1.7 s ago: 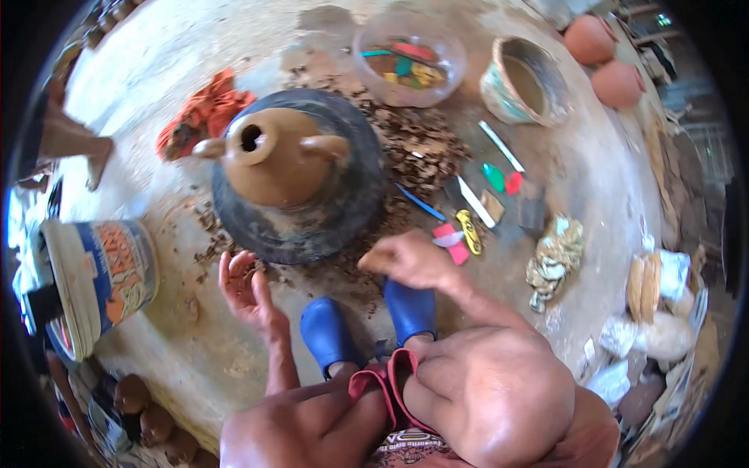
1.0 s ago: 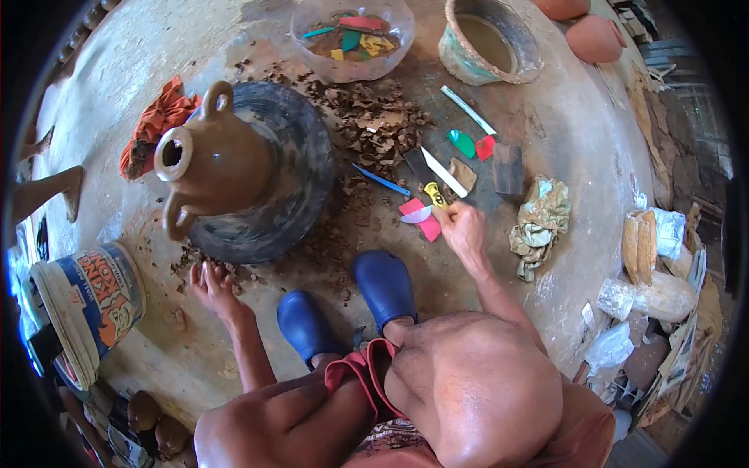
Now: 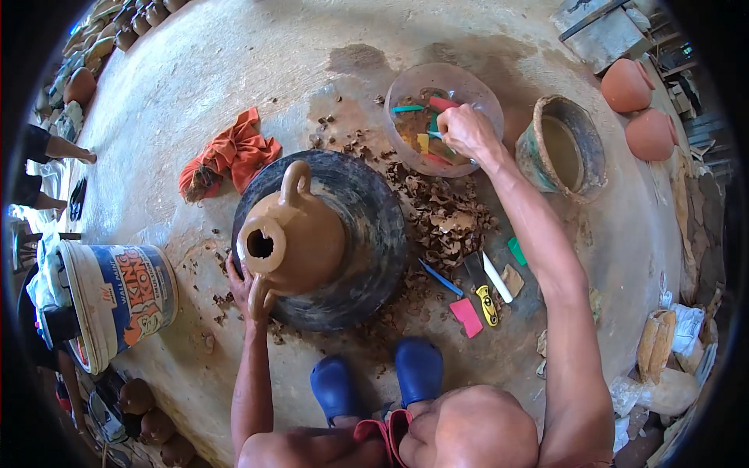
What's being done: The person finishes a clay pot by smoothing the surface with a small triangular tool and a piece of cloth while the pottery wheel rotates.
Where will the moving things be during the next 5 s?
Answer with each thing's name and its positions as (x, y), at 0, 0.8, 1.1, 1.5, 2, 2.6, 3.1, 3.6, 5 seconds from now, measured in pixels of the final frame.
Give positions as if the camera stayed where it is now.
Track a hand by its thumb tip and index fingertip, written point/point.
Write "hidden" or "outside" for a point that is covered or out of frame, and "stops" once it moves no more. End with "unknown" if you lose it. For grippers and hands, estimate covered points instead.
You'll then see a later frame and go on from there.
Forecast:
small pale triangular scraper: (440, 136) (317, 191) (329, 227) (333, 205) (329, 279) (336, 271) (296, 192) (300, 194) (339, 281)
two-handled wet clay pot: (291, 242) (303, 249) (299, 246) (297, 240) (297, 238) (296, 230) (297, 232) (303, 230) (296, 227)
left hand: (247, 260)/(239, 250) (246, 261)/(246, 261) (243, 264)/(245, 262) (246, 268)/(241, 261) (256, 281)/(253, 281) (263, 288)/(258, 285) (244, 262)/(242, 256) (250, 264)/(245, 261) (251, 267)/(246, 263)
right hand: (453, 129)/(447, 129) (341, 197)/(332, 186) (353, 238)/(335, 222) (357, 215)/(347, 202) (354, 290)/(339, 271) (356, 284)/(341, 272) (315, 176)/(301, 169) (318, 195)/(312, 188) (358, 286)/(344, 276)

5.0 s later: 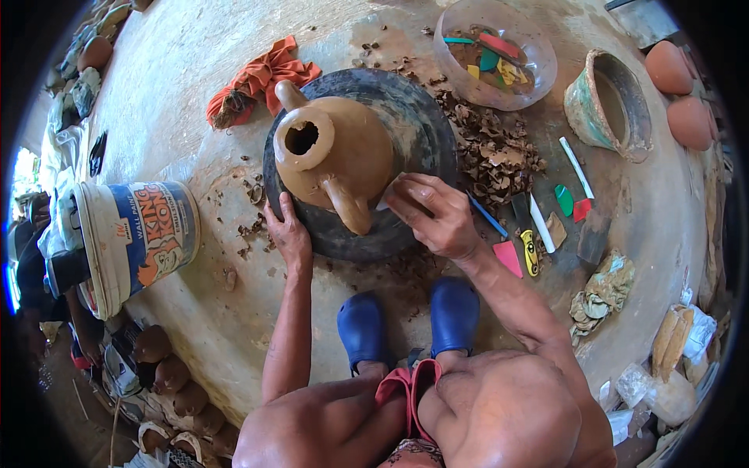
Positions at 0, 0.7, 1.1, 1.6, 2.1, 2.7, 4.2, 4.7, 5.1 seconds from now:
small pale triangular scraper: (386, 198) (389, 174) (391, 182) (371, 149) (372, 198) (359, 176) (358, 131) (421, 137) (373, 140)
two-handled wet clay pot: (334, 153) (329, 153) (331, 153) (338, 153) (341, 152) (340, 154) (347, 150) (351, 150) (352, 145)
left hand: (282, 193)/(276, 192) (289, 207)/(282, 206) (319, 230)/(309, 228) (272, 196)/(279, 191) (280, 205)/(285, 199) (288, 213)/(289, 211) (341, 237)/(333, 231) (344, 239)/(344, 234) (363, 241)/(369, 244)
right hand: (403, 209)/(390, 194) (405, 196)/(390, 178) (396, 192)/(393, 175) (397, 163)/(384, 141) (398, 204)/(384, 185) (391, 189)/(371, 171) (363, 117)/(361, 104) (426, 128)/(423, 125) (377, 130)/(374, 122)

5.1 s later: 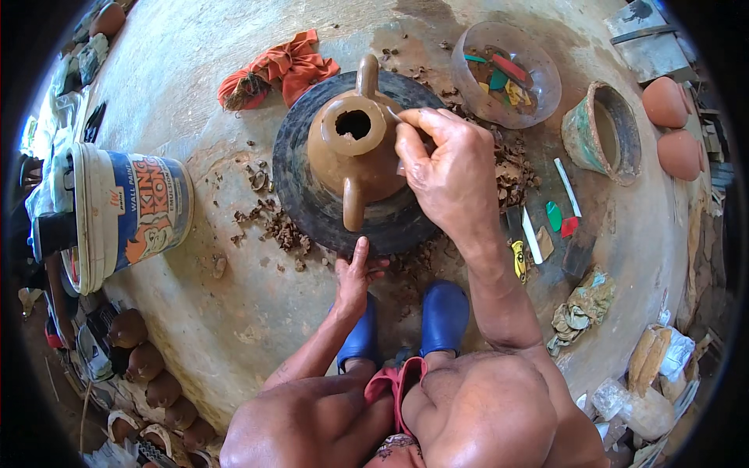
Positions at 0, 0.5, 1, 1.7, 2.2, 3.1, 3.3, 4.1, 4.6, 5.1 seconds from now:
small pale triangular scraper: (398, 136) (439, 143) (384, 133) (402, 129) (419, 110) (453, 113) (445, 145) (423, 159) (410, 167) (399, 183)
left hand: (362, 238)/(365, 242) (332, 230)/(339, 232) (314, 221)/(321, 221) (310, 215)/(313, 215) (317, 219)/(317, 215) (341, 235)/(336, 232) (315, 223)/(316, 222) (310, 219)/(312, 218) (327, 225)/(334, 227) (297, 207)/(309, 206)
right hand: (404, 127)/(400, 120) (446, 131)/(441, 129) (390, 119)/(389, 120) (411, 111)/(412, 119) (427, 97)/(417, 97) (464, 102)/(452, 97) (457, 137)/(454, 133) (431, 153)/(430, 137) (419, 176)/(410, 161) (406, 195)/(403, 180)

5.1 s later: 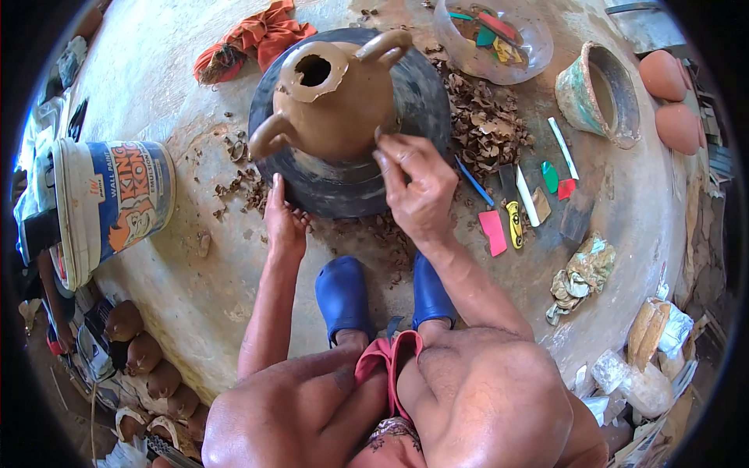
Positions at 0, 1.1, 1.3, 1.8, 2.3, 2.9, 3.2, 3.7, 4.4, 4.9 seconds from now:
small pale triangular scraper: (378, 136) (510, 197) (522, 233) (521, 233) (521, 233) (521, 233) (521, 233) hidden hidden hidden
small clay-stained brown cloth: (541, 205) (541, 205) (541, 205) (536, 201) (562, 201) (614, 126) (603, 110) (632, 112) (351, 60) (340, 63)
two-handled wet clay pot: (334, 98) (338, 98) (341, 99) (341, 99) (341, 99) (341, 99) (341, 99) (340, 106) (349, 102) (343, 99)
left hand: (277, 175)/(291, 174) (287, 194)/(287, 187) (279, 193)/(279, 185) (269, 192)/(273, 187) (270, 197)/(273, 189) (262, 198)/(264, 178) (274, 191)/(268, 171) (277, 174)/(275, 168) (270, 123)/(279, 133) (323, 199)/(315, 202)
right hand: (387, 150)/(383, 133) (516, 197)/(515, 188) (529, 229)/(526, 222) (532, 214)/(535, 203) (561, 205)/(557, 201) (615, 133)/(613, 127) (606, 107)/(605, 105) (636, 112)/(635, 107) (384, 70)/(354, 42) (375, 67)/(347, 47)

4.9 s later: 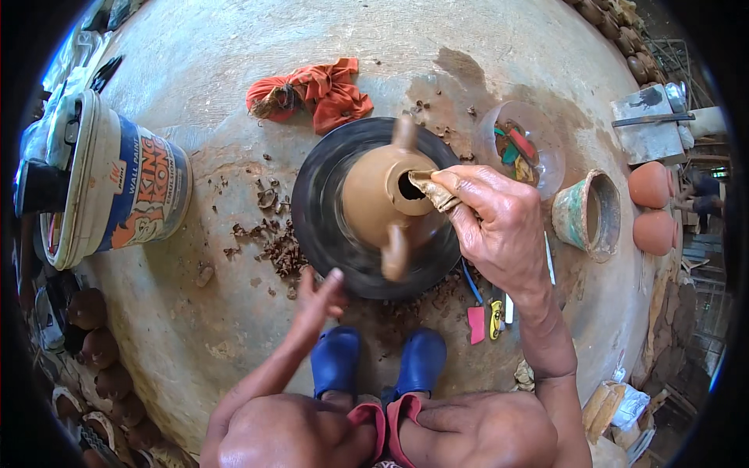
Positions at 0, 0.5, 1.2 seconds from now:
left hand: (339, 272)/(324, 268) (369, 296)/(371, 303) (326, 255)/(330, 265)

